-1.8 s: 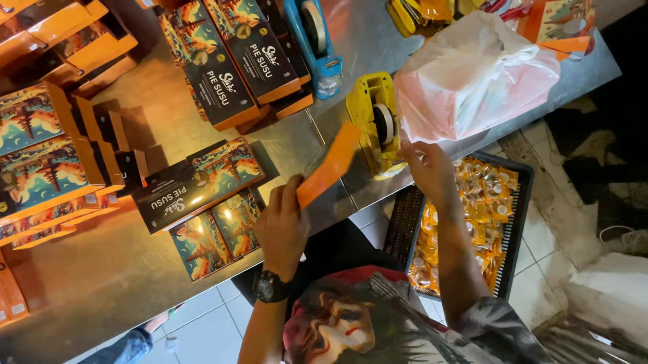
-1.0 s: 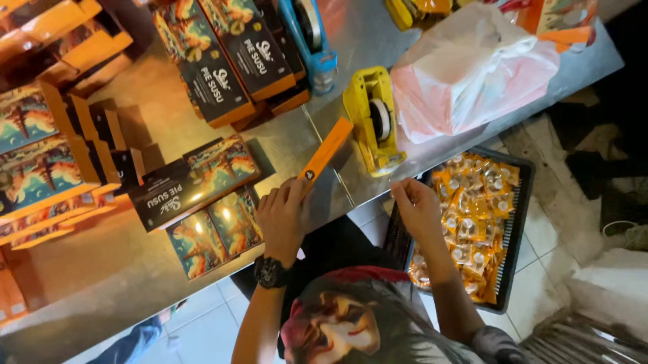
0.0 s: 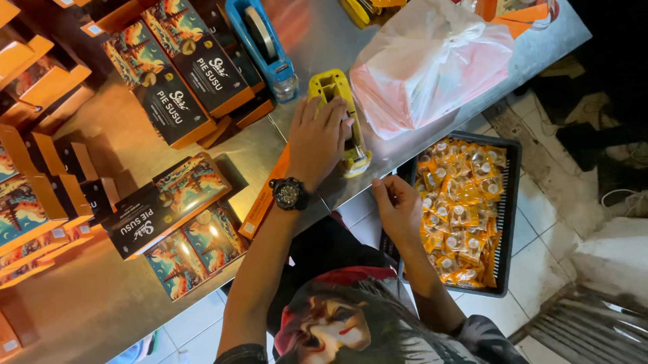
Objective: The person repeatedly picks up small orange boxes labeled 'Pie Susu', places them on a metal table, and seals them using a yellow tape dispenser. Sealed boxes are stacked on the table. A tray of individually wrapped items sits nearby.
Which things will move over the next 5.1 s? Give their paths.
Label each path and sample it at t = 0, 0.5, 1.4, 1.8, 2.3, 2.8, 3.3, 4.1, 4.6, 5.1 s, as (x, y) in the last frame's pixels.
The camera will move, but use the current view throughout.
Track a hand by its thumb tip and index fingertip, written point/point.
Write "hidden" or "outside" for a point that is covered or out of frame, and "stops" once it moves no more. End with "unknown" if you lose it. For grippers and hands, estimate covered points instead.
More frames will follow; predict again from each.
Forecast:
left hand: (350, 117)/(345, 103) (348, 101)/(335, 103) (358, 114)/(337, 102) (357, 116)/(338, 98) (357, 118)/(338, 100) (350, 117)/(349, 95) (299, 194)/(312, 185) (277, 202)/(275, 203) (271, 207)/(275, 200) (268, 202)/(273, 192)
right hand: (375, 180)/(376, 196) (368, 172)/(364, 181) (358, 166)/(357, 171) (362, 164)/(358, 172) (358, 164)/(355, 171) (370, 184)/(362, 186) (317, 203)/(312, 206) (280, 193)/(281, 202) (286, 194)/(292, 198) (280, 197)/(291, 201)

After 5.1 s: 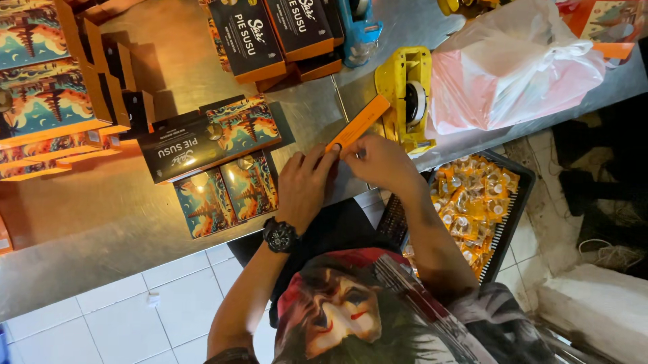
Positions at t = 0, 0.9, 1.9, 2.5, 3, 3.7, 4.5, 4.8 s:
orange and black Pie Susu box: (344, 140) (329, 152) (333, 147) (333, 149) (339, 153) (335, 144) stops
left hand: (327, 158)/(335, 150) (302, 154)/(298, 147) (310, 155)/(310, 160) (339, 179)/(330, 169) (312, 173)/(305, 155) (327, 184)/(323, 168) (404, 123)/(402, 119) (403, 137)/(400, 132)
right hand: (343, 156)/(348, 164) (337, 172)/(343, 167) (336, 184)/(322, 144) (332, 181)/(327, 139) (329, 179)/(350, 136) (432, 126)/(433, 126) (416, 102)/(423, 106) (415, 92)/(422, 101)

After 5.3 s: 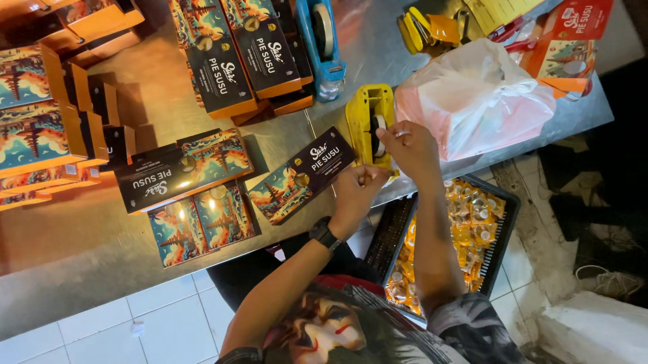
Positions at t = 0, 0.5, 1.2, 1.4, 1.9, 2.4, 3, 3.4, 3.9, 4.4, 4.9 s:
left hand: (389, 171)/(388, 172) (390, 190)/(390, 194) (385, 211)/(391, 202) (368, 211)/(380, 204) (381, 200)/(388, 177) (399, 139)/(393, 118) (400, 126)/(390, 114) (403, 125)/(391, 114) (402, 132)/(390, 114) (402, 132)/(389, 116) (408, 133)/(394, 109)
right hand: (379, 131)/(387, 135) (404, 174)/(392, 185) (393, 182)/(387, 190) (390, 184)/(384, 190) (394, 182)/(387, 192) (386, 185)/(385, 188) (388, 182)/(387, 184) (388, 181)/(385, 190) (390, 179)/(383, 183) (386, 181)/(379, 183) (389, 199)/(382, 198)

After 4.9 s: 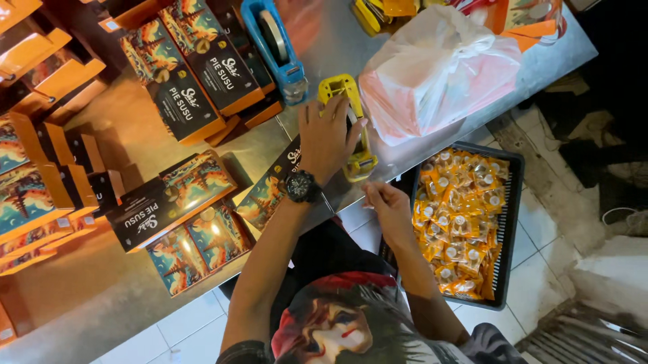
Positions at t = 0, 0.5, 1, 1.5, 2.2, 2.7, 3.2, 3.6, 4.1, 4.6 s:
orange and black Pie Susu box: (277, 182) (280, 181) (290, 195) (280, 184) (200, 264) (197, 253) (190, 253) stops
orange and black Pie Susu box: (172, 81) (172, 81) (172, 81) (172, 81) (172, 81) (172, 81) (158, 80) (130, 145) (282, 188) (274, 195)
left hand: (365, 118)/(347, 98) (295, 215)/(265, 174) (297, 230)/(281, 196) (281, 209)/(273, 187) (201, 283)/(194, 271) (207, 270)/(187, 255) (218, 136)/(182, 90) (162, 137)/(128, 130) (300, 205)/(300, 195) (295, 216)/(298, 204)
right hand: (369, 186)/(363, 187) (321, 207)/(317, 197) (313, 210)/(329, 162) (316, 203)/(325, 161) (306, 198)/(309, 164) (302, 195)/(296, 173) (308, 198)/(300, 179) (322, 191)/(316, 168) (331, 204)/(344, 163) (310, 199)/(325, 162)

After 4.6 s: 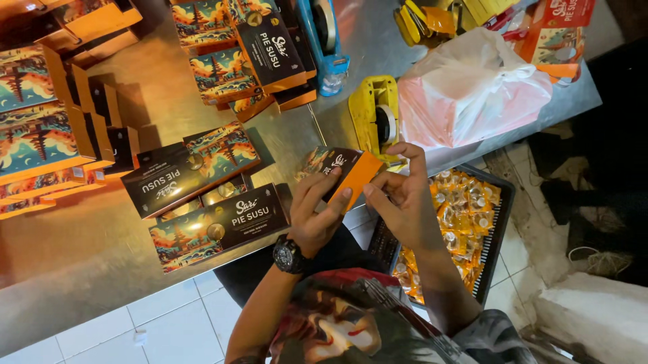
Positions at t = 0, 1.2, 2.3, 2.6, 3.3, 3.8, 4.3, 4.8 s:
orange and black Pie Susu box: (339, 175) (338, 166) (322, 159) (321, 159) (324, 158) (319, 150) (354, 148) (330, 151)
left hand: (348, 200)/(353, 189) (332, 173)/(324, 152) (313, 173)/(306, 152) (314, 176)/(305, 153) (315, 180)/(307, 153) (318, 173)/(314, 158) (328, 173)/(334, 168) (313, 169)/(315, 174)
right hand: (365, 186)/(384, 152) (378, 167)/(376, 152) (398, 120)/(402, 131) (397, 127)/(395, 143) (404, 169)/(399, 178) (404, 182)/(395, 197) (367, 176)/(359, 186) (336, 168)/(333, 184)

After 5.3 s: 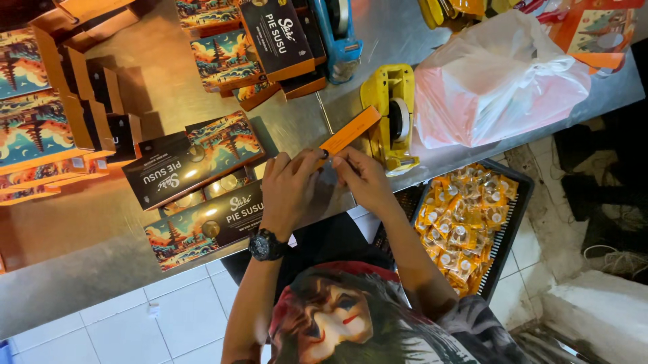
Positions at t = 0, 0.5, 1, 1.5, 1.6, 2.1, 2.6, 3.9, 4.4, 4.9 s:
orange and black Pie Susu box: (336, 144) (334, 145) (331, 144) (331, 142) (330, 140) (332, 143) (331, 144) (311, 153) (341, 162) (362, 175)
left hand: (315, 169)/(322, 153) (314, 162)/(318, 143) (317, 162)/(325, 153) (318, 162)/(319, 158) (318, 162)/(318, 160) (311, 176)/(312, 160) (313, 168)/(312, 161) (328, 162)/(332, 145) (350, 170)/(344, 154) (363, 182)/(364, 178)
right hand: (333, 160)/(332, 176) (331, 155)/(332, 171) (331, 159)/(330, 167) (338, 163)/(337, 169) (342, 163)/(340, 169) (328, 157)/(319, 155) (328, 161)/(325, 161) (408, 168)/(400, 176) (384, 190)/(376, 196) (378, 185)/(372, 200)

